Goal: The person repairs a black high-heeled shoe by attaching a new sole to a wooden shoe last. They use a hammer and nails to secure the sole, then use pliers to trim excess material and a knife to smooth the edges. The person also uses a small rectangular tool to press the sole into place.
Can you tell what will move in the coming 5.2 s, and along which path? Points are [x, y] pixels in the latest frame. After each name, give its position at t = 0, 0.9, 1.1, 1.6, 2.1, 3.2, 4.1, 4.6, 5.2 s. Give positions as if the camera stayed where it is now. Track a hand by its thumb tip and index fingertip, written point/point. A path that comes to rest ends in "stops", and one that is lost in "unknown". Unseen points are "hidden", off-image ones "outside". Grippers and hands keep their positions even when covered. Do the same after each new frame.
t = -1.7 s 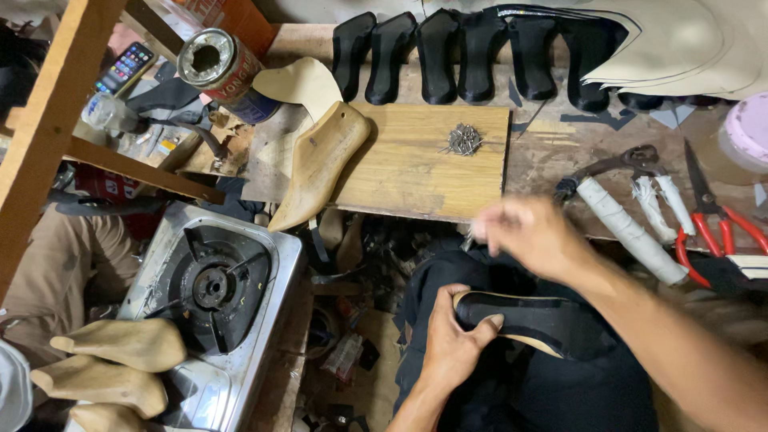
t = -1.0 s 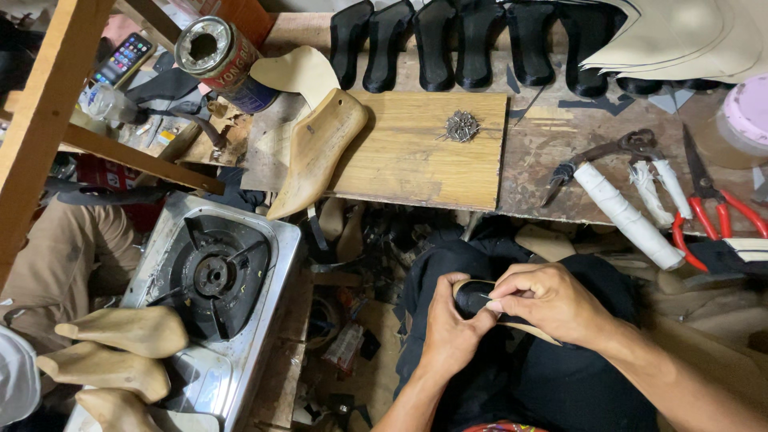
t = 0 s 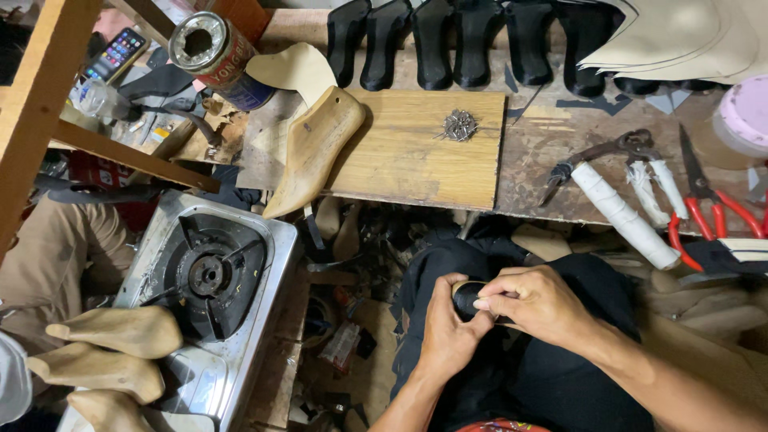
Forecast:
wooden shoe last with black sole: [492, 307] [523, 308] [523, 309] [516, 306] [528, 311] [542, 375] [503, 348] [510, 346] [530, 355]
hammer with white wrapped handle: [613, 204] [558, 331] [600, 368] [544, 325] [572, 197] [584, 206] stops
left hand: [490, 310]/[465, 279] [496, 303]/[470, 279] [496, 301]/[471, 279] [496, 301]/[471, 280] [485, 310]/[462, 282] [542, 373]/[534, 324] [495, 314]/[495, 295] [508, 312]/[507, 297] [551, 315]/[545, 303]
right hand: [481, 304]/[481, 298] [552, 359]/[558, 322] [601, 381]/[626, 336] [540, 348]/[547, 310] [582, 232]/[587, 200] [547, 387]/[553, 322] [475, 124]/[479, 116] [462, 120]/[470, 121] [554, 281]/[546, 282]

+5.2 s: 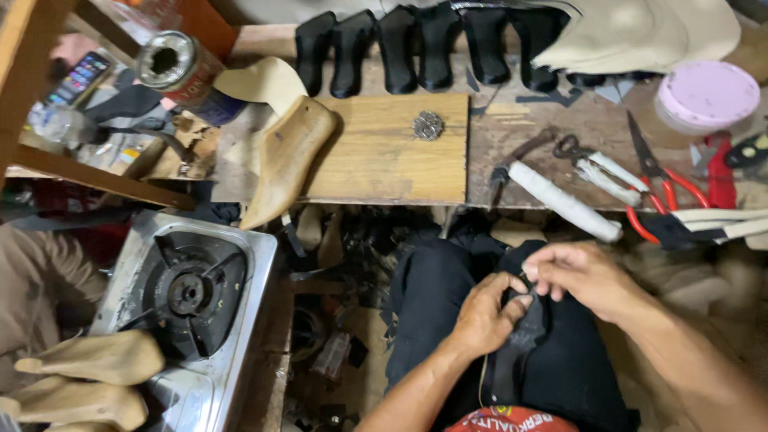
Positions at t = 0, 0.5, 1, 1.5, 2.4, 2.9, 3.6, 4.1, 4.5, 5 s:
wooden shoe last with black sole: [514, 341] [519, 348] [516, 342] [511, 343] [514, 344] [513, 344] [508, 333] [521, 293] [508, 291] [511, 291]
hammer with white wrapped handle: [550, 193] [550, 193] [550, 193] [594, 274] [633, 369] [568, 335] [540, 173] [555, 183] stops
left hand: [529, 300]/[523, 289] [532, 313]/[530, 295] [526, 307]/[524, 303] [523, 307]/[519, 303] [533, 327]/[514, 290] [532, 328]/[513, 291] [508, 314]/[489, 263] [438, 277]/[446, 252] [431, 282]/[427, 271] [433, 276]/[430, 262]
right hand: [529, 268]/[522, 269] [530, 297]/[527, 298] [541, 249]/[552, 233] [585, 290]/[586, 269] [601, 367]/[606, 336] [577, 364]/[579, 342] [547, 206]/[549, 176] [575, 322]/[577, 289] [556, 314]/[554, 280] [672, 220]/[671, 202]

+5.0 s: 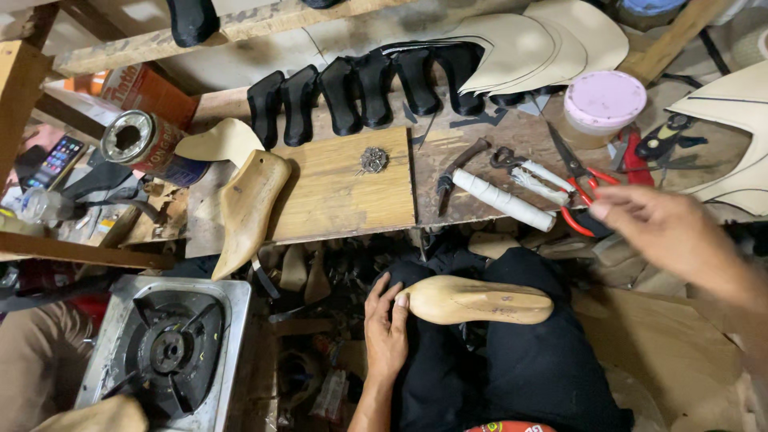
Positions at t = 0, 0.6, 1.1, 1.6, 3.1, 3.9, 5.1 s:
wooden shoe last with black sole: [476, 301] [477, 300] [474, 299] [476, 298] [506, 326] [551, 404] [553, 397]
black shoe upper with silver trim: hidden hidden hidden [515, 26] [419, 274] [543, 328] [536, 333]
left hand: [402, 298]/[399, 284] [401, 296]/[400, 284] [400, 295]/[399, 286] [401, 294]/[400, 286] [367, 333]/[377, 298] [503, 330]/[516, 312] [505, 351]/[518, 353]
right hand: [599, 213]/[598, 197] [492, 91]/[494, 70] [472, 82]/[468, 69] [507, 21]/[504, 13] [519, 346]/[514, 295] [616, 400]/[622, 371] [592, 375]/[591, 378]

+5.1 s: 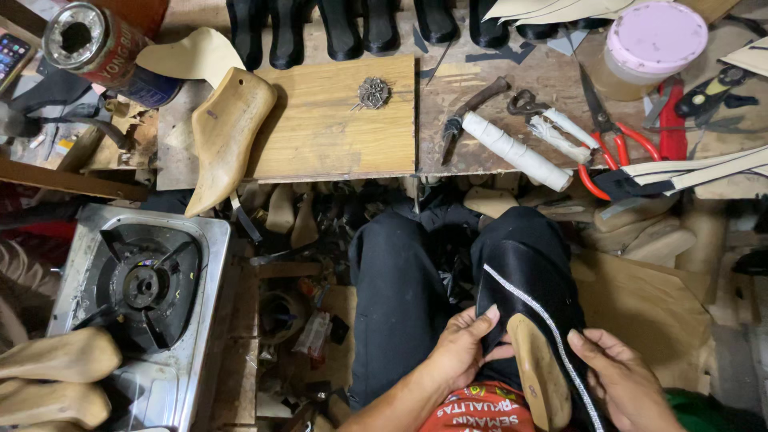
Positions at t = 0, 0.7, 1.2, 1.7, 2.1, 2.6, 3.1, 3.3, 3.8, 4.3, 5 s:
wooden shoe last with black sole: [535, 358] [536, 362] [483, 376] [454, 355] [458, 369] [465, 382] [459, 379] [457, 380] [460, 384] stops
black shoe upper with silver trim: [526, 294] [527, 295] [486, 331] [459, 367] [463, 362] [466, 354] [462, 362] [462, 362] [467, 358] [468, 354] [466, 377]
left hand: [493, 310]/[506, 313] [495, 309]/[507, 307] [460, 315]/[476, 303] [452, 326]/[476, 335] [444, 324]/[471, 334] [447, 329]/[469, 334] [447, 329]/[473, 340] [445, 331]/[475, 343] [444, 331]/[469, 339] [445, 331]/[471, 338] [450, 339]/[476, 348]
right hand: [575, 338]/[573, 340] [571, 343]/[571, 346] [531, 355]/[536, 348] [501, 386]/[513, 379] [502, 384]/[511, 377] [510, 369]/[510, 367] [507, 378]/[514, 375] [505, 382]/[511, 379] [510, 377]/[512, 375] [512, 378]/[513, 379] [510, 392]/[513, 370]

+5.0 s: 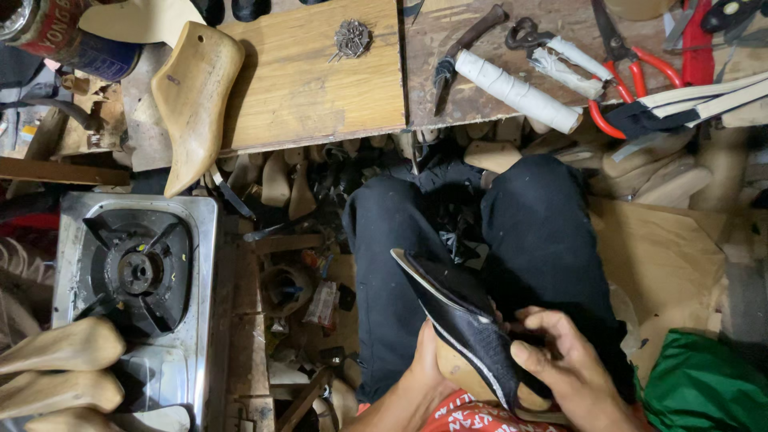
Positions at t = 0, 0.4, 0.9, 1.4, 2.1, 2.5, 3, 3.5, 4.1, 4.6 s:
wooden shoe last with black sole: [468, 348] [471, 343] [445, 257] [450, 268] [447, 287] [451, 291] [455, 293] [466, 293] [453, 220] [463, 225]
hammer with white wrapped handle: [504, 85] [504, 85] [504, 85] [504, 85] [504, 85] [504, 85] [504, 85] [504, 85] [509, 98] [585, 330]
black shoe upper with silver trim: [474, 336] [479, 345] [485, 258] [461, 261] [463, 274] [470, 274] [476, 288] [491, 294] [482, 213] [492, 217]
left hand: [456, 300]/[483, 308] [454, 286]/[490, 299] [474, 268]/[473, 251] [459, 286]/[419, 250] [463, 315]/[428, 289] [455, 319]/[434, 298] [446, 330]/[437, 315] [418, 327]/[452, 303] [410, 259]/[432, 234] [421, 266]/[430, 247]
right hand: [519, 348]/[522, 326] [528, 353]/[495, 317] [498, 266]/[499, 240] [484, 284]/[488, 275] [469, 302]/[472, 293] [470, 308]/[474, 301] [478, 312]/[476, 260] [468, 257]/[470, 225] [498, 126]/[506, 80] [552, 312]/[533, 280]

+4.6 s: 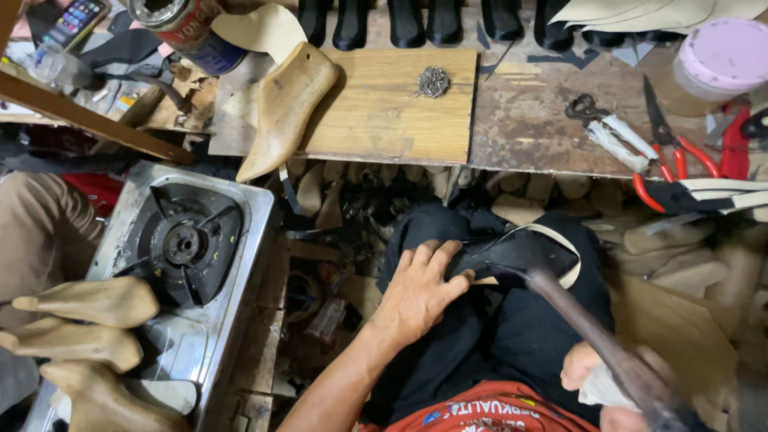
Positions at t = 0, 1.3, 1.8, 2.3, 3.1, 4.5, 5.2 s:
wooden shoe last with black sole: [504, 259] [513, 303] [512, 322] [509, 316] [560, 340] [558, 332] [558, 334]
hammer with white wrapped handle: [612, 378] [563, 141] stops
black shoe upper with silver trim: [533, 257] [518, 287] [517, 309] [513, 303] [565, 337] [561, 330] [560, 332]
pincers with white wrapped handles: [612, 131] [612, 131] [612, 131] [600, 116] [621, 358] [602, 344] [606, 345]
left hand: [456, 290]/[469, 274] [506, 299]/[504, 251] [517, 293]/[517, 282] [515, 289]/[515, 270] [566, 330]/[570, 294] [565, 323]/[571, 284] [556, 326]/[567, 292]
right hand: [581, 355]/[566, 322] [548, 230]/[534, 216] [529, 265]/[522, 261] [600, 136]/[613, 127] [638, 379]/[614, 368] [590, 351]/[599, 360] [596, 359]/[606, 366]

